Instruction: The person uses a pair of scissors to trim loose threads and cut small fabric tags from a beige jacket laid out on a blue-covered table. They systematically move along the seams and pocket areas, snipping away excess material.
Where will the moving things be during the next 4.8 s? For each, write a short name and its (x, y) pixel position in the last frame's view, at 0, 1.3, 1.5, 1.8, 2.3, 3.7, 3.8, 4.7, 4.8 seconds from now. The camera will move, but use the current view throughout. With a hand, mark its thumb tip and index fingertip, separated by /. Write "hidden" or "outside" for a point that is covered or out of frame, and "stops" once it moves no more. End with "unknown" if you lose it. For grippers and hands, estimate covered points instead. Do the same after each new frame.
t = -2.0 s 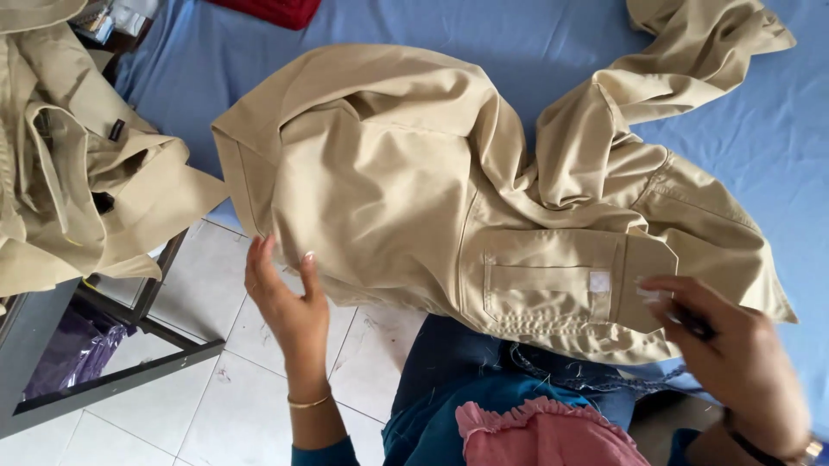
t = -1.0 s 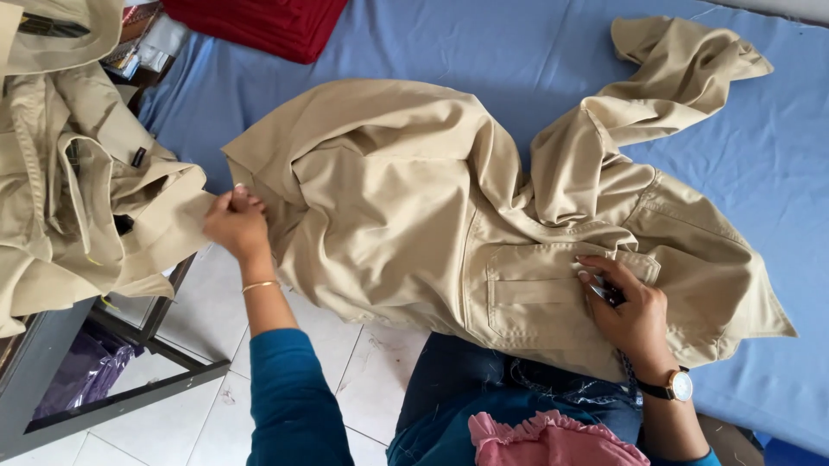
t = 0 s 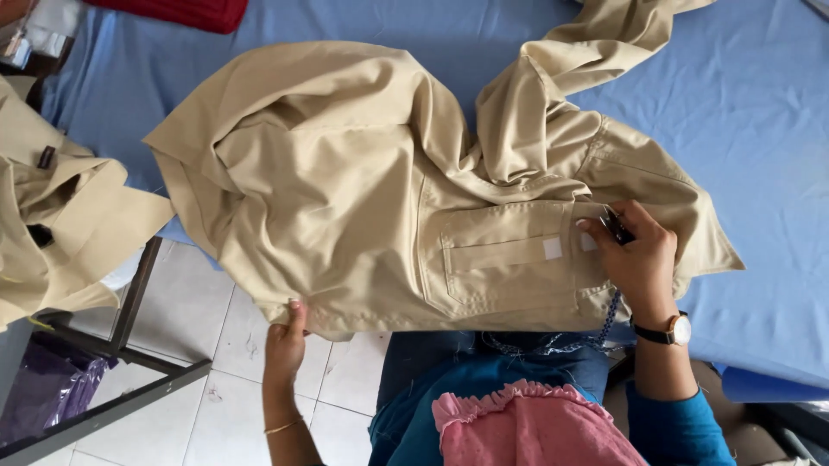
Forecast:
beige jacket with velcro pocket: (422, 184) (443, 162) (441, 160) (448, 159) (445, 165) stops
black thread snips: (615, 227) (531, 206) (546, 202) (571, 207) (562, 271) stops
left hand: (296, 300)/(314, 314) (420, 179)/(407, 128) (408, 178)/(406, 133) (499, 215)/(503, 163) (450, 265)/(429, 213) (319, 289)/(331, 308) (320, 295)/(337, 309) (337, 363)/(327, 373) (378, 372)/(383, 359)
right hand: (585, 221)/(603, 216) (512, 211)/(526, 158) (516, 216)/(545, 160) (541, 202)/(558, 168) (535, 273)/(540, 250) (530, 272)/(538, 253) stops

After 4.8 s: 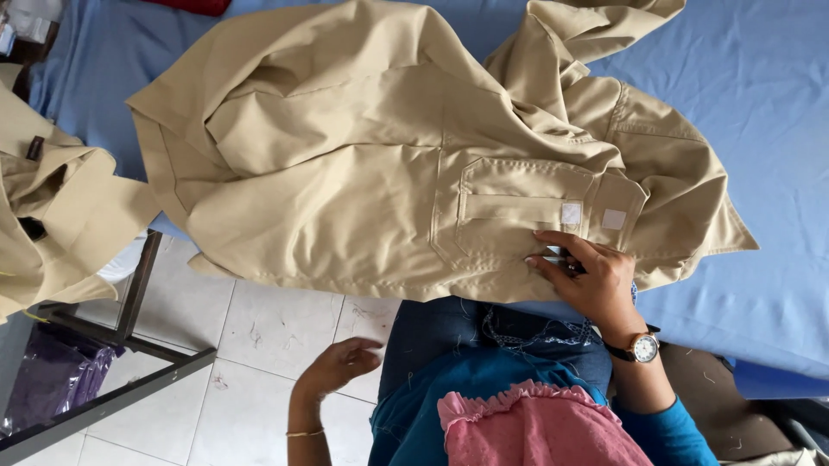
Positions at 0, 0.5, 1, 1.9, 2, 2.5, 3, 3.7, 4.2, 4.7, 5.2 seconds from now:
black thread snips: (563, 260) (564, 260) (491, 251) (449, 257) (449, 257) (447, 261) (447, 260) (444, 258) (474, 258) (448, 286) (461, 226)
left hand: (378, 361)/(383, 348) (390, 283)/(389, 285) (417, 254)/(416, 242) (418, 246)/(422, 241) (417, 243)/(424, 240) (417, 255)/(424, 251) (416, 258)/(424, 251) (418, 264)/(422, 254) (411, 240)/(427, 231) (416, 236)/(418, 226) (408, 219)/(416, 209)
right hand: (531, 259)/(542, 235) (534, 261)/(545, 239) (492, 249)/(482, 232) (442, 266)/(457, 269) (442, 267)/(458, 269) (442, 272)/(453, 268) (443, 272)/(453, 267) (435, 267)/(449, 268) (455, 266)/(456, 262) (442, 291)/(436, 276) (458, 235)/(462, 215)

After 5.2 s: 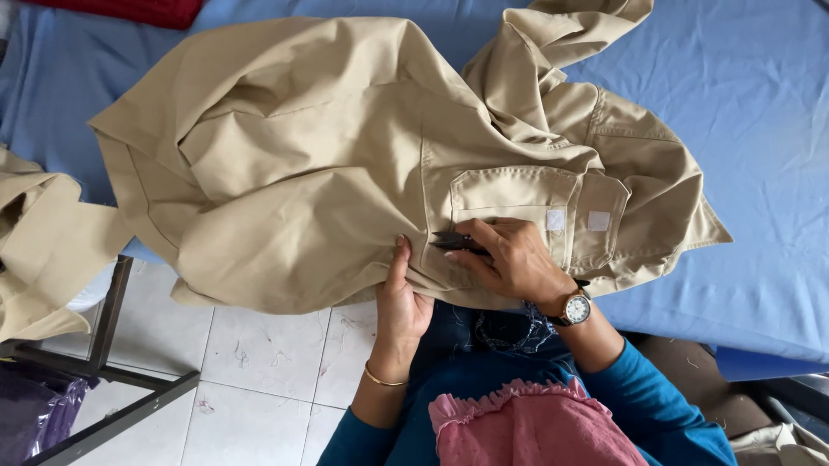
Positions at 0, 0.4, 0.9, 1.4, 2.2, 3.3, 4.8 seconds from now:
black thread snips: (455, 242) (455, 239) (471, 237) (446, 259) (445, 261) (444, 257) (487, 247)
left hand: (398, 236)/(405, 225) (402, 234)/(418, 222) (400, 238)/(411, 221) (412, 239)/(422, 237) (415, 250)/(429, 252) (412, 255)/(424, 248) (405, 247)/(403, 228)
right hand: (452, 251)/(455, 231) (453, 251)/(458, 234) (461, 249)/(464, 235) (428, 267)/(449, 261) (430, 268)/(444, 271) (432, 265)/(443, 263) (460, 251)/(470, 262)

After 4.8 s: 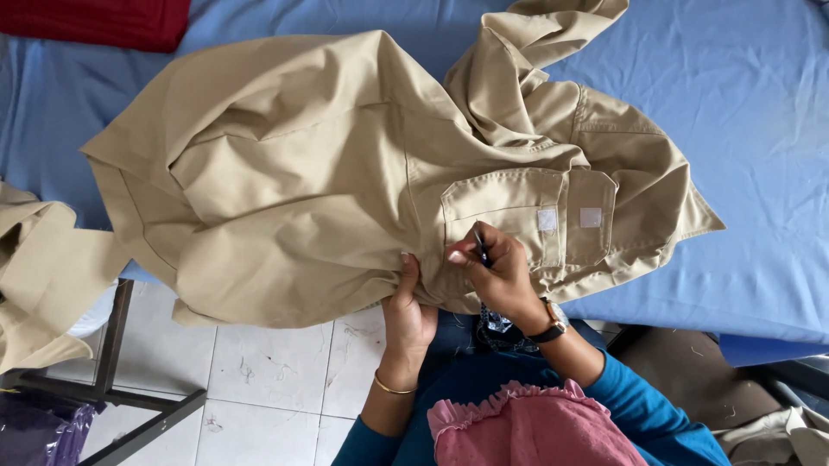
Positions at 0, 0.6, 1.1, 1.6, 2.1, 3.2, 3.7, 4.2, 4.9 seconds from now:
black thread snips: (481, 247) (476, 286) (476, 273) (456, 256) (466, 289) (456, 228) (435, 222) (427, 183) (425, 177)
left hand: (400, 251)/(397, 233) (398, 243)/(411, 234) (390, 247)/(404, 231) (407, 254)/(396, 235) (405, 256)/(397, 239) (396, 210)/(415, 203) (396, 212)/(421, 208) (399, 219)/(410, 202) (401, 224)/(410, 204)
right hand: (454, 252)/(464, 262) (439, 276)/(468, 293) (445, 268)/(441, 252) (450, 267)/(459, 246) (447, 302)/(456, 283) (440, 235)/(448, 232) (418, 228)/(438, 229) (419, 197)/(427, 176) (417, 197)/(423, 185)

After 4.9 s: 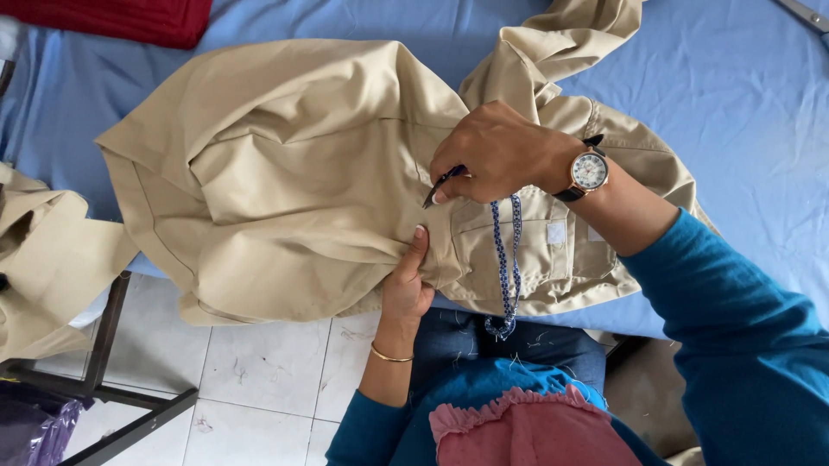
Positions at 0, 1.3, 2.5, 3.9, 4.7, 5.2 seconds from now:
beige jacket with velcro pocket: (414, 179) (416, 189) (430, 187) stops
black thread snips: (443, 183) (634, 250) (609, 262) (580, 268) (586, 268) (590, 271)
left hand: (415, 228)/(423, 209) (424, 240)/(413, 234) (571, 263)/(558, 216) (564, 263)/(565, 230) stops
right hand: (435, 202)/(439, 190) (615, 246)/(607, 231) (591, 270)/(603, 248) (575, 272)/(584, 265) (579, 274)/(591, 267) (581, 273)/(591, 270)

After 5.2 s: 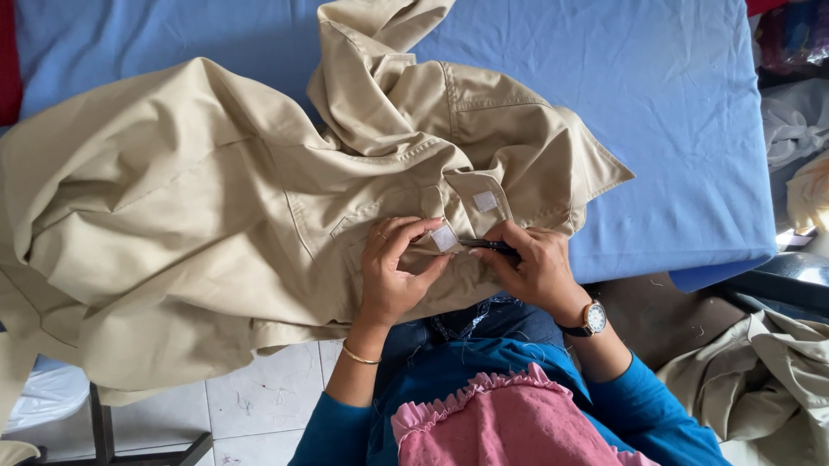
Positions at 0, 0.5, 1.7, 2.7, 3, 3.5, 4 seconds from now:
black thread snips: (487, 246) (462, 230) (464, 209) (488, 198) (477, 203) (459, 203) (450, 205)
left hand: (454, 250)/(440, 221) (446, 244)/(433, 216) (423, 208)/(432, 205) (434, 203)/(446, 187) (442, 198)/(449, 192) (431, 202)/(436, 199) (425, 197)/(426, 203)
right hand: (479, 250)/(488, 244) (439, 237)/(447, 234) (434, 215)/(442, 188) (458, 198)/(461, 195) (451, 202)/(456, 194) (458, 213)/(473, 200) (453, 211)/(463, 207)

